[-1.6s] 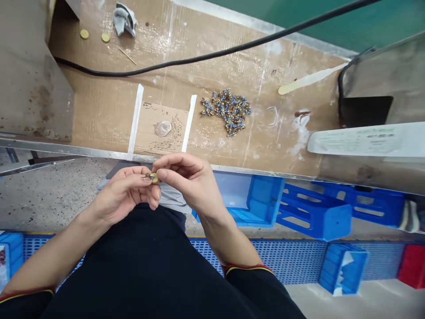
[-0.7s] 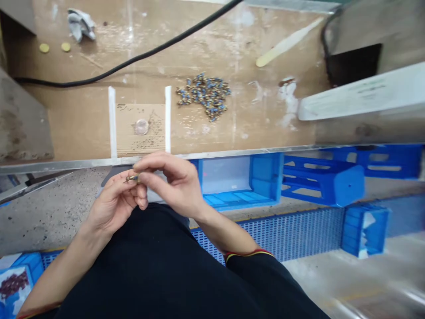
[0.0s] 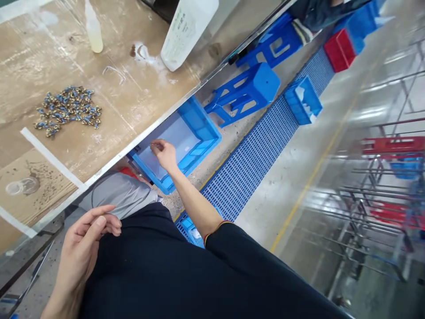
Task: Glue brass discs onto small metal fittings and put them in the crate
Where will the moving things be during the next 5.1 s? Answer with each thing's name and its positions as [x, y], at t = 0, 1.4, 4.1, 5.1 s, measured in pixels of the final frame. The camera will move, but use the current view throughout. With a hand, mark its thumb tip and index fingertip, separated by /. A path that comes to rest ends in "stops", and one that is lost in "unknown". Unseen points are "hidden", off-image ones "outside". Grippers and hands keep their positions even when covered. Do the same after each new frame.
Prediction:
small metal fitting: hidden hidden [24, 205] [32, 200]
left hand: [106, 215]/[113, 207] [44, 259]/[60, 275] unknown
right hand: [152, 147]/[150, 145] [48, 145]/[45, 152] [24, 201]/[24, 203] [33, 196]/[32, 197]

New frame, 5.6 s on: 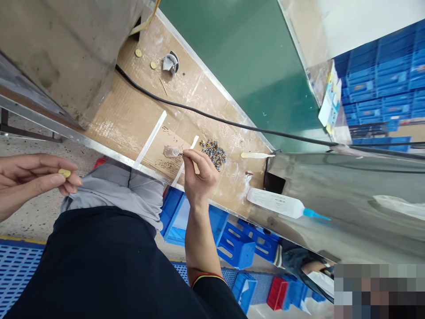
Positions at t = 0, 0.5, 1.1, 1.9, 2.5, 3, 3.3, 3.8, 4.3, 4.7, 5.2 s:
small metal fitting: [180, 154] [182, 152] [177, 180] [161, 182] [159, 185] [162, 194] [158, 194] [163, 201] [174, 199] [204, 205] hidden
brass disc: hidden [94, 182] [152, 179] [155, 181] [158, 184] [159, 190] [157, 190] hidden hidden hidden hidden
right hand: [187, 156]/[182, 153] [188, 153]/[184, 151] [181, 182]/[183, 180] [166, 184]/[166, 181] [162, 191]/[166, 189] [167, 206]/[171, 199] [162, 189]/[167, 189] [164, 192]/[168, 197] [172, 201]/[177, 200] [203, 205]/[202, 201] [189, 186]/[188, 189]

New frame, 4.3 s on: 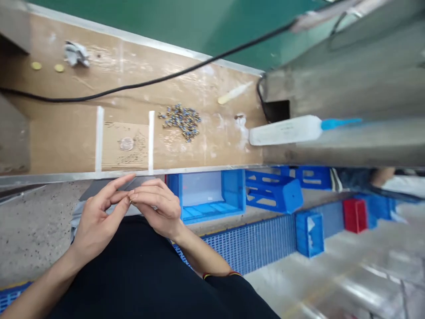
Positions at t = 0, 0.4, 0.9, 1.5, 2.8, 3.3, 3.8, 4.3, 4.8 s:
small metal fitting: [130, 199] [202, 178] hidden hidden hidden hidden hidden hidden hidden
small metal fitting: hidden hidden hidden hidden [183, 150] [185, 143] [134, 149] [129, 146] [129, 148]
brass disc: hidden hidden hidden hidden hidden hidden [61, 201] [72, 200] [71, 198]
left hand: [133, 196]/[133, 174] [145, 195]/[141, 174] [140, 197]/[131, 179] [119, 191]/[115, 175] unknown
right hand: [133, 202]/[128, 201] [200, 180]/[198, 176] [188, 165]/[189, 168] [210, 170]/[202, 174] [181, 150]/[184, 148] [185, 145]/[185, 141] [139, 148]/[136, 148] [136, 146]/[130, 147] [135, 146]/[129, 147]

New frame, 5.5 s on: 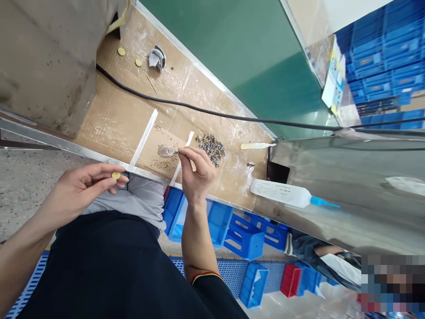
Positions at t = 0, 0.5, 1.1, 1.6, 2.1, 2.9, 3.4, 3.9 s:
small metal fitting: [177, 152] [157, 177] [153, 180] [152, 181] [156, 180] [154, 186] [164, 190] [202, 206]
brass disc: [116, 175] [145, 176] [146, 181] [145, 181] [152, 180] [153, 182] [164, 187] hidden
left hand: [121, 177]/[125, 169] [149, 181]/[153, 170] [151, 183]/[148, 177] [151, 183]/[149, 178] [146, 183]/[158, 176] [147, 182]/[153, 179] [157, 186]/[165, 181] [190, 204]/[183, 181]
right hand: [184, 153]/[178, 151] [166, 180]/[164, 179] [159, 185]/[158, 183] [158, 185]/[156, 184] [158, 185]/[160, 183] [160, 185]/[162, 179] [168, 185]/[170, 185] [202, 209]/[206, 205]

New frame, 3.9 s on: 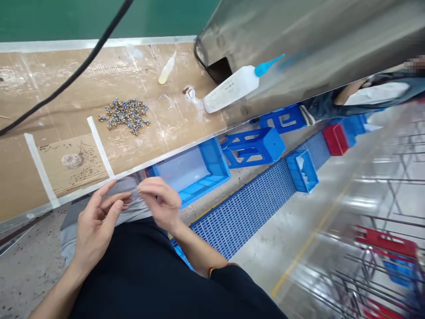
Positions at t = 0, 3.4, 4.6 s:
left hand: [120, 201]/[112, 182] [20, 255]/[25, 250] [39, 211]/[43, 201]
right hand: [143, 191]/[140, 187] [76, 166]/[69, 168] [81, 168]/[65, 172]

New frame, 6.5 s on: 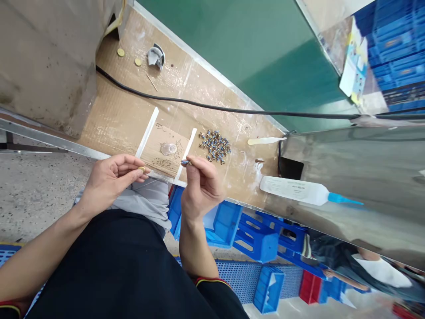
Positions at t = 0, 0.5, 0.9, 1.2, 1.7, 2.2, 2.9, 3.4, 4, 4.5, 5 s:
small metal fitting: [185, 163] [179, 147] [181, 147] [177, 158] [153, 173] [152, 174] [153, 178] [161, 185] [187, 193] [208, 191] hidden
brass disc: [143, 169] [137, 168] [135, 165] [143, 166] [148, 172] [148, 174] [150, 176] [159, 183] hidden hidden hidden
left hand: [149, 170]/[144, 165] [142, 169]/[145, 163] [141, 169]/[140, 161] [149, 169]/[150, 162] [150, 178]/[156, 165] [148, 180]/[156, 165] [147, 178]/[155, 170] [154, 183]/[174, 172] [181, 193]/[185, 175] [177, 194]/[176, 170] [174, 191]/[167, 169]
right hand: [191, 166]/[189, 160] [187, 148]/[180, 145] [189, 148]/[183, 145] [184, 161]/[183, 155] [161, 175]/[157, 171] [159, 178]/[154, 173] [157, 185]/[157, 179] [162, 179]/[165, 178] [184, 199]/[189, 198] [210, 190]/[208, 190] [203, 181]/[202, 184]

